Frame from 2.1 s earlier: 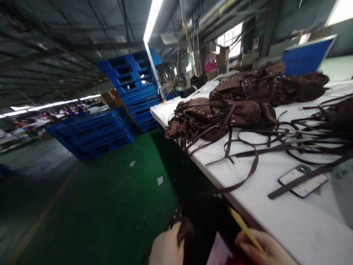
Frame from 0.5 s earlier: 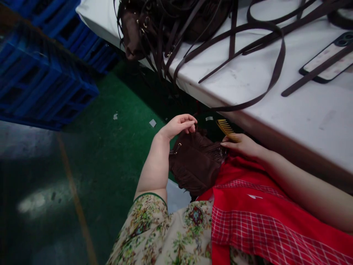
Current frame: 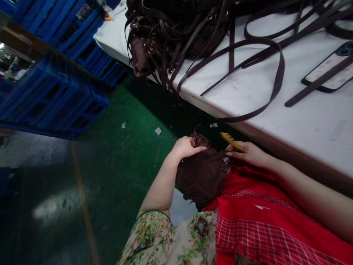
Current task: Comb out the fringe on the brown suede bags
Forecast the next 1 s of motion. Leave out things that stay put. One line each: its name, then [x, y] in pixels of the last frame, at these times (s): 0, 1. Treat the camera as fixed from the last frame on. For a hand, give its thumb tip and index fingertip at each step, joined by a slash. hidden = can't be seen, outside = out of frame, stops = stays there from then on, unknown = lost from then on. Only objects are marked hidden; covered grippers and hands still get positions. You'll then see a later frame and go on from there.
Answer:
yellow wide-tooth comb: [235, 144] [218, 140]
left hand: [205, 149]/[193, 149] [204, 148]/[201, 143]
right hand: [227, 155]/[229, 154] [216, 149]/[214, 144]

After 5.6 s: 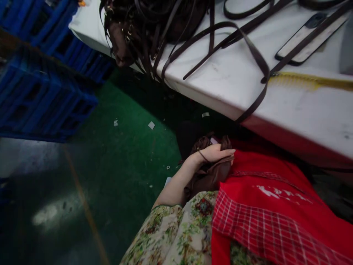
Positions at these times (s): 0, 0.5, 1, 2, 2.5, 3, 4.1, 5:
yellow wide-tooth comb: [317, 82] [317, 82] [261, 115] [221, 140] [238, 135] [225, 153] [225, 156] [232, 140]
brown suede fringed bag: [208, 169] [204, 169] [205, 164] [200, 159] [202, 163] [204, 158] [201, 163] [198, 161]
left hand: [236, 152]/[229, 164] [233, 153]/[228, 165] [232, 148]/[227, 162] [225, 156]/[221, 164] [224, 147]/[220, 159] [235, 161]/[233, 170] [231, 159]/[231, 167] [236, 173]/[226, 178]

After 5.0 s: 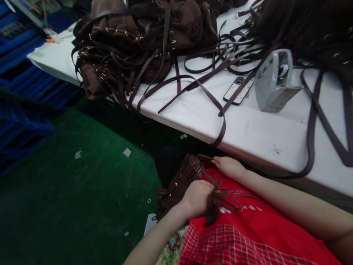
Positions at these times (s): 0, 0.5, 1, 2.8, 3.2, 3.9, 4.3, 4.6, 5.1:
yellow wide-tooth comb: [210, 158] [207, 177] [215, 159] [172, 163] [168, 161] [182, 188] [199, 152] [190, 143] [195, 144]
brown suede fringed bag: [183, 188] [183, 190] [183, 191] [179, 202] [172, 206] [192, 208] [193, 199] [200, 192] [198, 188]
right hand: [214, 159]/[216, 162] [213, 180]/[213, 181] [219, 164]/[219, 164] [182, 173]/[171, 171] [174, 178]/[163, 168] [189, 215]/[192, 204] [203, 176]/[208, 171] [194, 162]/[199, 157] [195, 148]/[196, 150]

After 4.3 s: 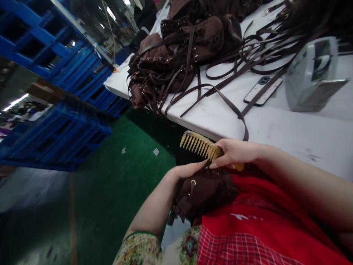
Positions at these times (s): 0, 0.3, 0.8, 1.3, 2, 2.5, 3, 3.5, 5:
yellow wide-tooth comb: [210, 149] [205, 143] [212, 146] [218, 171] [213, 146] [211, 175] [216, 163] [222, 162] [225, 150]
brown suede fringed bag: [204, 191] [211, 186] [211, 185] [208, 189] [207, 190] [203, 195] [199, 191] [201, 189] hidden
left hand: [206, 159]/[213, 169] [222, 178]/[231, 171] [217, 168]/[218, 171] [228, 185]/[232, 191] [218, 184]/[217, 186] [215, 179]/[219, 188] [220, 185]/[225, 188] [228, 191]/[229, 193] unknown
right hand: [212, 170]/[218, 167] [206, 159]/[212, 157] [211, 149]/[212, 151] [227, 175]/[223, 173] [216, 149]/[219, 153] [217, 178]/[220, 180] [222, 166]/[223, 167] [227, 167]/[229, 172] [227, 156]/[227, 159]

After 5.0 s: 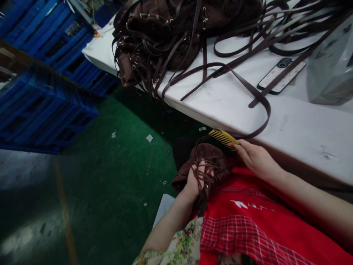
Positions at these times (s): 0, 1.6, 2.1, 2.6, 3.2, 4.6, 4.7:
yellow wide-tooth comb: [231, 141] [238, 147] [197, 141] [208, 172] [222, 214] [217, 140] [212, 139]
brown suede fringed bag: hidden [160, 139] [181, 169] [184, 185] [189, 204] [191, 184] [192, 184]
right hand: [234, 148]/[231, 151] [232, 160]/[228, 150] [195, 163]/[187, 143] unknown

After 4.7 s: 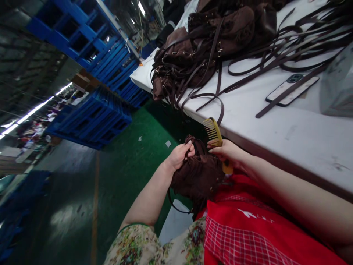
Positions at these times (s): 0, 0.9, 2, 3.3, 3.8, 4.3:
yellow wide-tooth comb: [217, 141] [211, 146] [222, 163] [219, 161] [235, 155] [253, 149]
brown suede fringed bag: [197, 175] [192, 171] [201, 183] [208, 184] [212, 181] [217, 178]
left hand: [192, 142]/[191, 152] [195, 144]/[212, 151] [217, 170]/[222, 172] [229, 155]/[230, 159] unknown
right hand: [209, 154]/[208, 148] [203, 151]/[206, 160] [226, 167]/[227, 171] [215, 174]/[215, 172] unknown

